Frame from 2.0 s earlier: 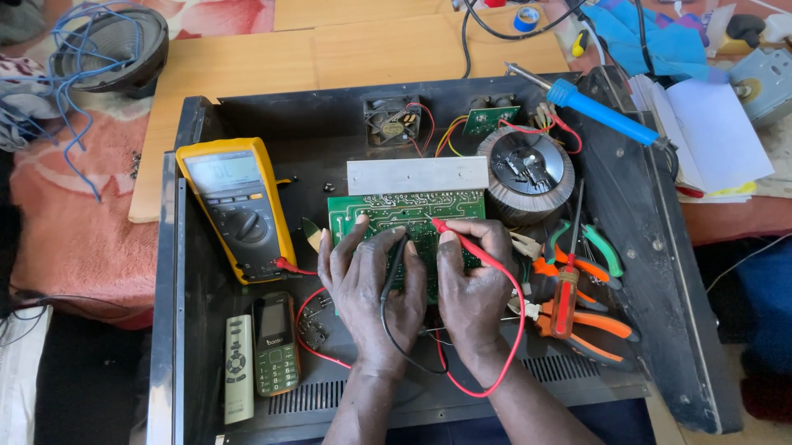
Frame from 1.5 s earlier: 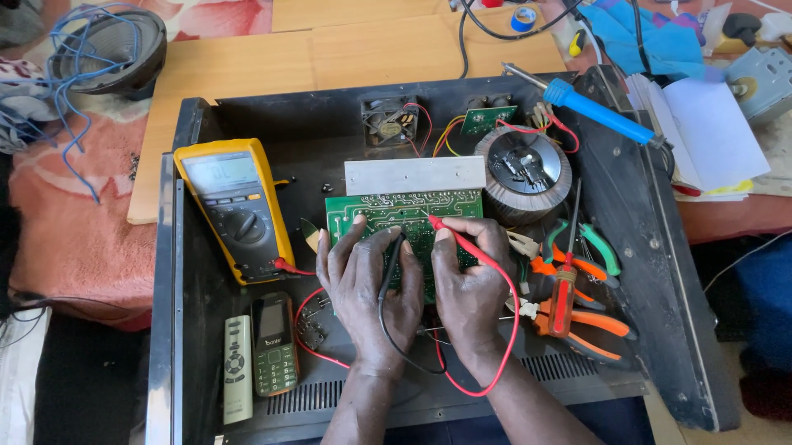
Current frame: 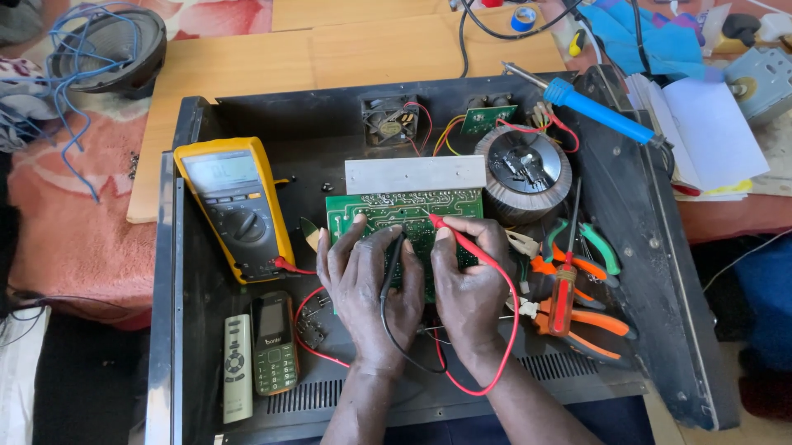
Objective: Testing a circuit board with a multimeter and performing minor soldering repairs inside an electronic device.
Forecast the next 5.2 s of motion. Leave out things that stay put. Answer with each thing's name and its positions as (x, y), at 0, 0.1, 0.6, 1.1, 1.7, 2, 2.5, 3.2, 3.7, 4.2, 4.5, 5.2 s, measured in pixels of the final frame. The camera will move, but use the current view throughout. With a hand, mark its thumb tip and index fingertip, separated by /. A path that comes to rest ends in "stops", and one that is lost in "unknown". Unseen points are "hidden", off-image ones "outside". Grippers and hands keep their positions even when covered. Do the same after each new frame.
red multimeter probe: (462, 240) (463, 239) (461, 239) (462, 243) (463, 242) (447, 246) (434, 245) (435, 244) (435, 244) (435, 243) (434, 243) (433, 228)
black multimeter probe: (394, 262) (394, 262) (394, 261) (394, 261) (388, 271) (378, 272) (373, 275) (374, 274) (363, 273) (365, 266) stops
left hand: (406, 245)/(400, 234) (407, 245)/(401, 233) (408, 245)/(403, 233) (407, 244)/(404, 233) (397, 254)/(394, 242) (386, 252)/(382, 242) (381, 254)/(377, 245) (383, 255)/(377, 242) (371, 254)/(364, 240) (376, 250)/(364, 233) stops
right hand: (446, 228)/(448, 218) (447, 229)/(449, 219) (446, 229)/(448, 219) (445, 233)/(446, 225) (449, 233)/(448, 226) (433, 237)/(435, 230) (420, 236)/(416, 230) (417, 236)/(420, 228) (418, 237)/(422, 227) (417, 236)/(420, 227) (416, 237)/(421, 227) (418, 223)/(418, 208)

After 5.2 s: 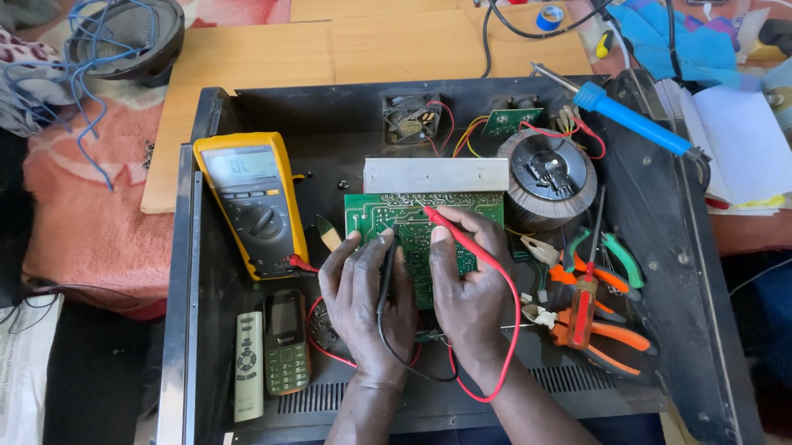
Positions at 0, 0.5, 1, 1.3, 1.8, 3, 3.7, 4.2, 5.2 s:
red multimeter probe: (458, 235) (448, 231) (443, 231) (435, 228) stops
black multimeter probe: (387, 267) (384, 247) stops
left hand: (396, 251)/(391, 236) (390, 234)/(382, 217) stops
right hand: (442, 229)/(443, 213) (434, 224)/(431, 214) (426, 223)/(423, 210) (418, 222)/(416, 207) stops

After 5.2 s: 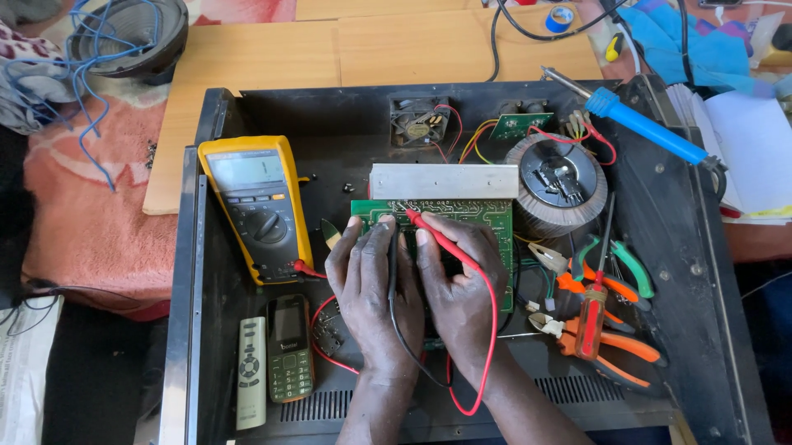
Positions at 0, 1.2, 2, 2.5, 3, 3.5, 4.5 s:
red multimeter probe: (442, 239) (443, 239) (443, 240) (459, 239) (471, 248) (458, 249) (455, 246)
right hand: (424, 232)/(425, 219) (424, 232)/(426, 218) (424, 234)/(425, 218) (443, 237)/(446, 221) (461, 246)/(459, 231) (442, 245)/(442, 224) (443, 243)/(442, 222)

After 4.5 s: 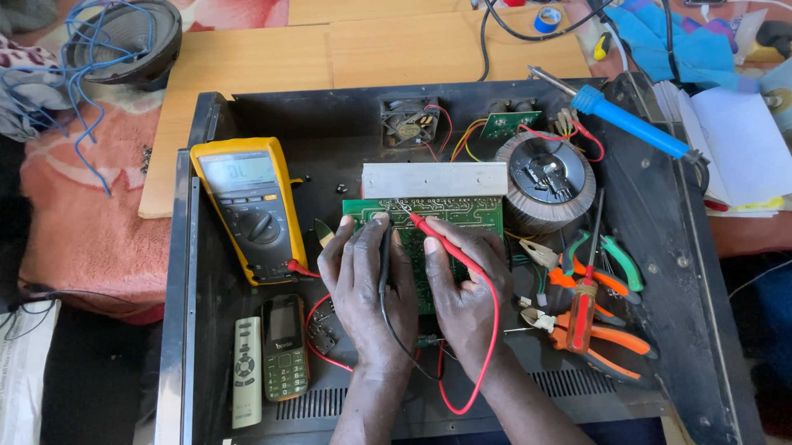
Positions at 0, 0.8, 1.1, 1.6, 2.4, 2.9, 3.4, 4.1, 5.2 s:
red multimeter probe: (444, 242) (443, 244) (443, 244) (442, 244) (436, 241) (440, 226) (441, 231) (450, 241) (447, 240)
right hand: (432, 240)/(431, 219) (429, 239)/(427, 221) (431, 240)/(429, 221) (427, 241)/(428, 219) (420, 240)/(422, 216) (422, 220)/(416, 205) (425, 226)/(417, 211) (434, 236)/(432, 219) (429, 233)/(429, 218)

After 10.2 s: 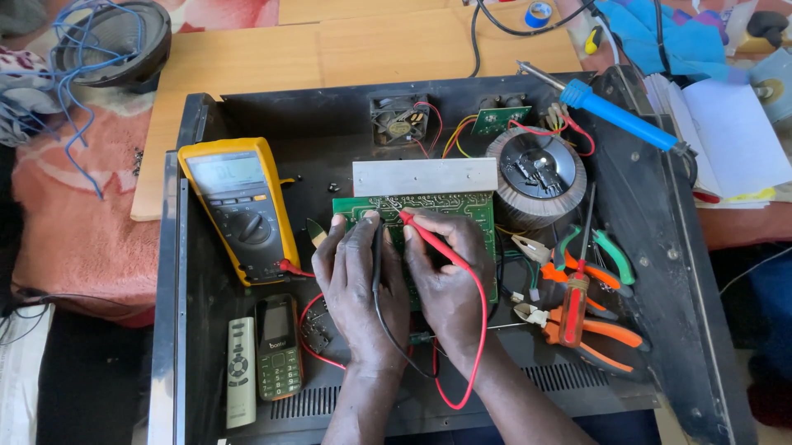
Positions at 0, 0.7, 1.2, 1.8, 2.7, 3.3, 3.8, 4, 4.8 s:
red multimeter probe: (434, 241) (434, 242) (441, 244) (522, 227) (502, 238) (500, 234) (483, 238) (480, 244) (431, 238)
black multimeter probe: (377, 252) (378, 252) (377, 258) (365, 257) (348, 261) (352, 265) (362, 265) (366, 266) (374, 263)
left hand: (384, 236)/(379, 215) (385, 235)/(378, 214) (387, 237)/(381, 219) (377, 243)/(372, 229) (361, 250)/(350, 236) (363, 250)/(355, 235) (372, 251)/(360, 233) (376, 250)/(366, 234) (384, 247)/(375, 230)
right hand: (411, 227)/(419, 222) (408, 228)/(417, 223) (416, 227)/(423, 222) (505, 215)/(508, 210) (487, 231)/(495, 220) (483, 227)/(491, 215) (463, 225)/(468, 221) (459, 232)/(466, 221) (412, 230)/(411, 221)

